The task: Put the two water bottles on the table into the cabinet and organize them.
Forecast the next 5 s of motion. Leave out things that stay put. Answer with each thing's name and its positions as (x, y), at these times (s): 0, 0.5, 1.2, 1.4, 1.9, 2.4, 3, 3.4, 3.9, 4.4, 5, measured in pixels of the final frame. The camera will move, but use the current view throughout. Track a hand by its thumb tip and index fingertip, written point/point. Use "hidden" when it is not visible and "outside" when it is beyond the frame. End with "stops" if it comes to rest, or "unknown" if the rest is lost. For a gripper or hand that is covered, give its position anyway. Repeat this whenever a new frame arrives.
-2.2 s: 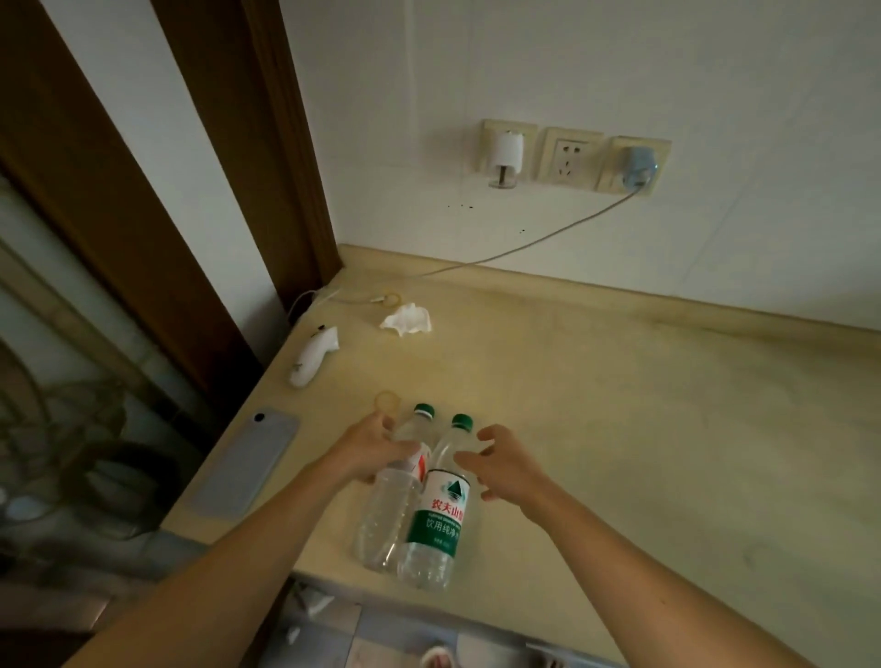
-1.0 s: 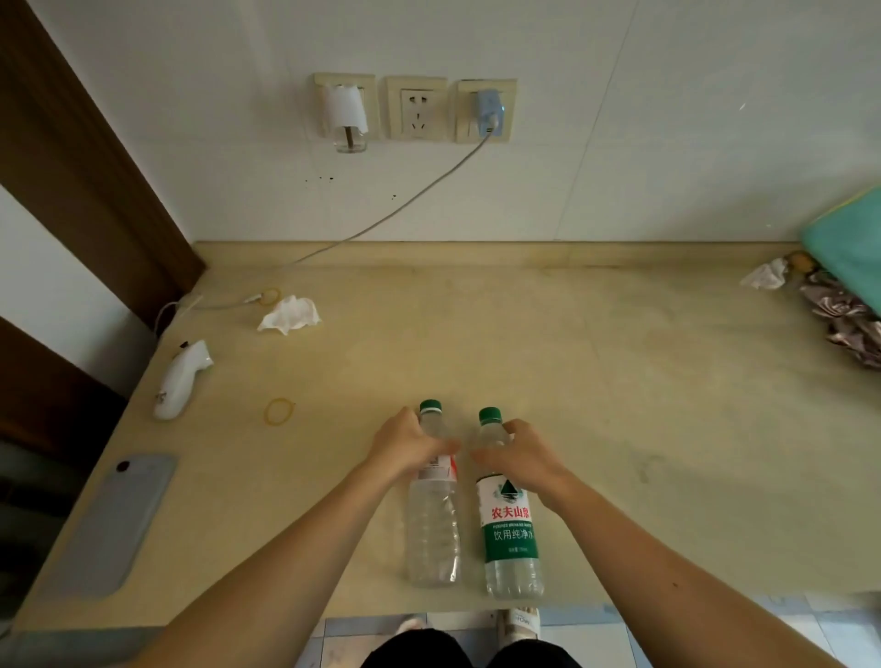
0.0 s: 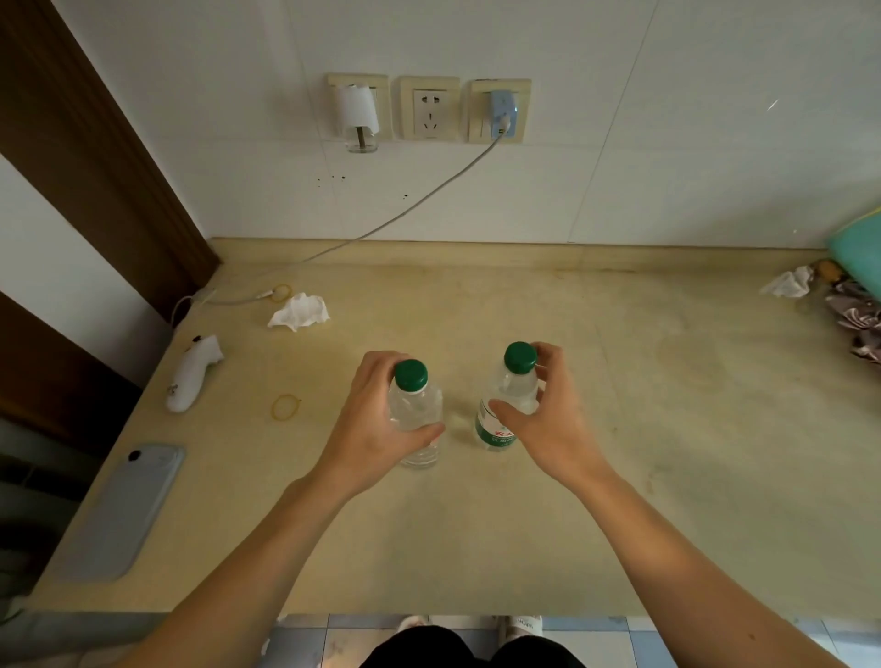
green-capped bottle with red and white label: (416, 413) (415, 417) (490, 271) (689, 71) hidden hidden hidden hidden hidden hidden hidden
green-capped bottle with green and white label: (507, 402) (506, 397) (614, 289) outside hidden hidden hidden hidden hidden hidden hidden
left hand: (442, 426)/(419, 369) (444, 450)/(408, 388) (527, 327)/(491, 267) (709, 182)/(665, 84) unknown
right hand: (489, 402)/(522, 350) (481, 436)/(512, 392) (551, 341)/(592, 299) (763, 194)/(836, 136) unknown

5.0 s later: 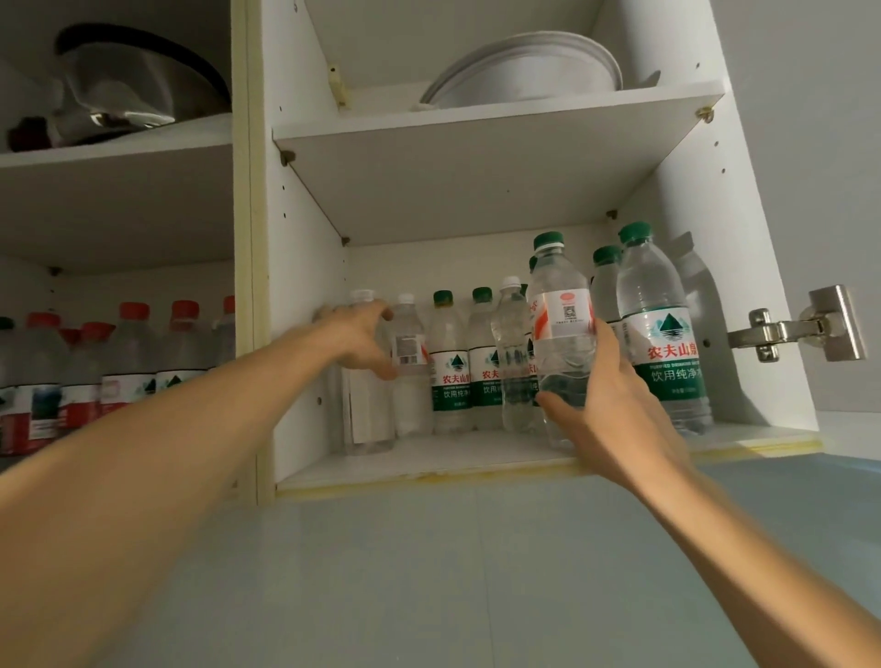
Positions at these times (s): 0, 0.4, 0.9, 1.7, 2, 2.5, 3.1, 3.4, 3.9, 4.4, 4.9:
green-capped bottle with red and white label: (564, 340) (564, 341) (541, 340) (405, 363) (399, 363) (397, 366) (400, 359) (399, 359) (398, 353) stops
clear bottle with wide white cap: (366, 375) (355, 377) (356, 383) (360, 379) (357, 381) (355, 393) (351, 371) stops
green-capped bottle with green and white label: hidden hidden hidden (542, 337) (542, 337) (542, 337) (534, 346) (478, 352) (444, 359) stops
left hand: (402, 375)/(390, 313) (383, 377)/(363, 323) (372, 373)/(351, 323) (371, 379)/(360, 306) (375, 378)/(365, 301) (413, 343)/(389, 278) (433, 360)/(385, 286) (418, 350)/(381, 293) (412, 351)/(376, 297) (449, 377)/(418, 291) (454, 388)/(428, 299)
right hand: (539, 392)/(590, 317) (543, 391)/(589, 323) (520, 390)/(554, 330) (411, 408)/(409, 380) (401, 406)/(400, 383) (474, 322)/(478, 312) (515, 368)/(554, 315) (473, 377)/(481, 337) (442, 379)/(446, 349) (495, 342)/(522, 310) (499, 367)/(526, 322)

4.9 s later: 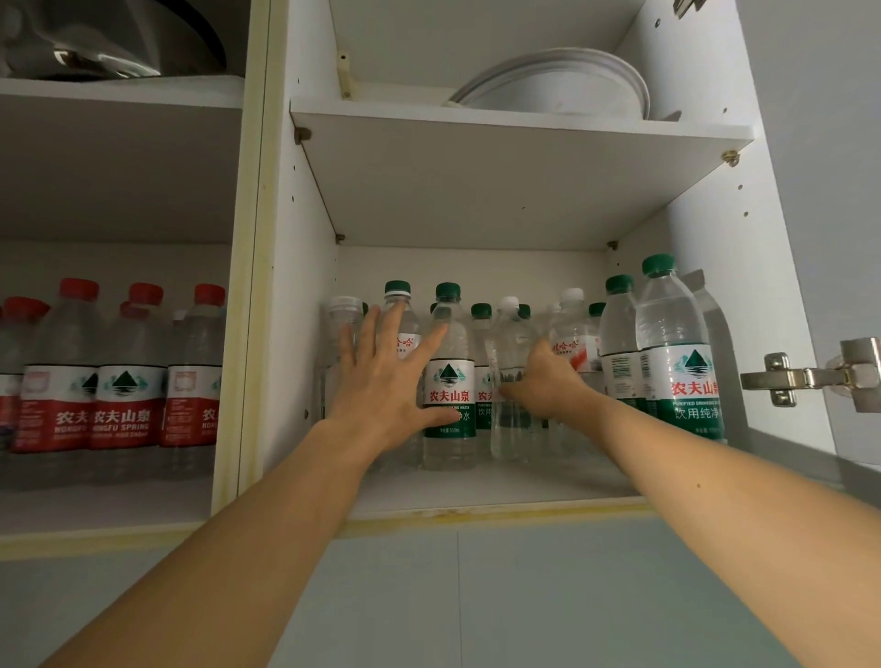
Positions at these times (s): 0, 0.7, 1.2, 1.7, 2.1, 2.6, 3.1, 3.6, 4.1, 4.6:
white-capped bottle with red and white label: (575, 358) (575, 358) (575, 358) (575, 358) (575, 358) (578, 373) (574, 374) (567, 373) (551, 375) (556, 377)
left hand: (458, 410)/(438, 310) (458, 412)/(437, 313) (462, 413)/(440, 318) (570, 341)/(534, 266) (589, 326)/(554, 278) (600, 302)/(551, 284) (590, 311)/(571, 301) (587, 308)/(566, 281) (560, 281)/(539, 303) (595, 305)/(568, 260)
right hand: (500, 390)/(529, 344) (499, 392)/(485, 370) (498, 390)/(491, 376) (644, 378)/(699, 293) (666, 373)/(713, 306) (668, 375)/(712, 309) (672, 389)/(712, 310) (685, 392)/(707, 315) (682, 391)/(710, 313) (664, 378)/(705, 315)

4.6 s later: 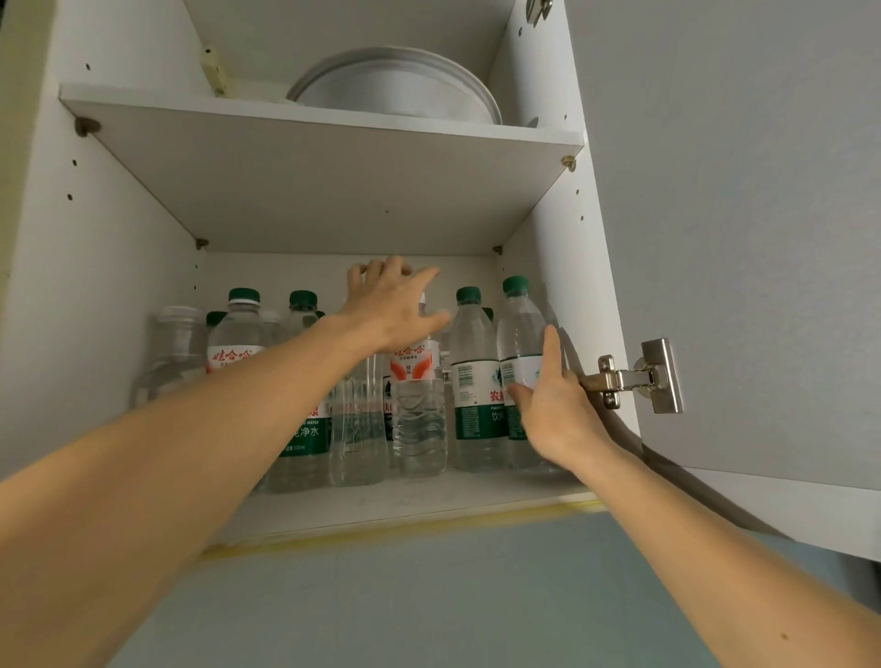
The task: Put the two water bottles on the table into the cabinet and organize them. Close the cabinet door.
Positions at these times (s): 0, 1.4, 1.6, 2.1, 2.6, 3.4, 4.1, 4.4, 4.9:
gray cabinet door: (743, 255) (743, 255) (743, 255) (743, 255) (743, 255) (743, 255) (743, 255) outside hidden
left hand: (453, 310)/(433, 265) (459, 379)/(470, 281) (414, 387)/(421, 281) (445, 389)/(440, 312) (435, 373)/(433, 298) (416, 378)/(392, 278) outside unknown
right hand: (514, 383)/(553, 318) (511, 425)/(492, 335) (449, 379)/(477, 295) (444, 357)/(476, 290) (446, 352)/(476, 292) (484, 356)/(492, 295) unknown

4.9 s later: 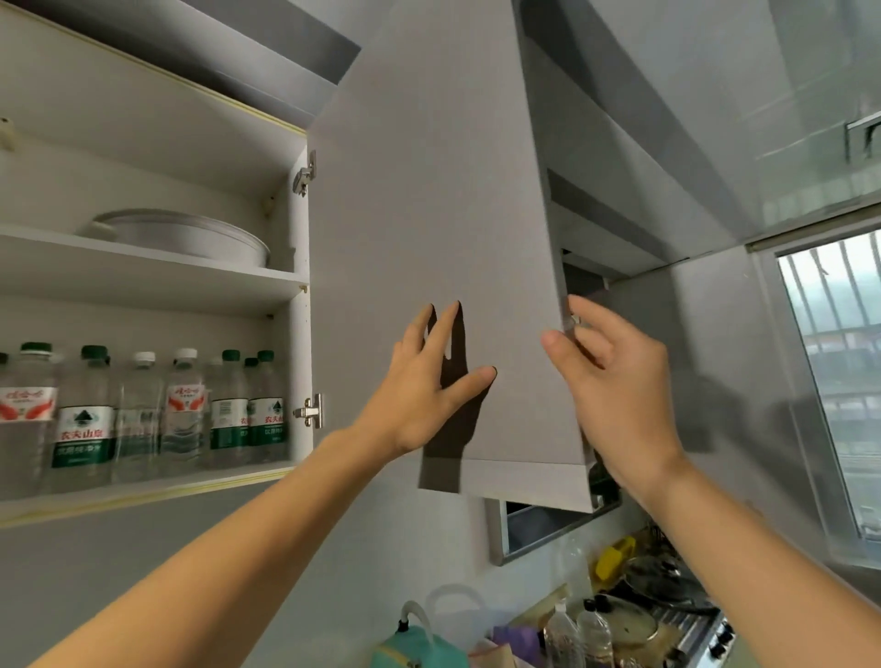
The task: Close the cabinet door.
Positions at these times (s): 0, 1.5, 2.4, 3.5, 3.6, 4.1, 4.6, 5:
gray cabinet door: (434, 248) (147, 276) (153, 279) (46, 289) stops
left hand: (491, 366)/(454, 297) outside outside unknown
right hand: (549, 332)/(555, 292) outside/(77, 379) outside/(70, 392) unknown

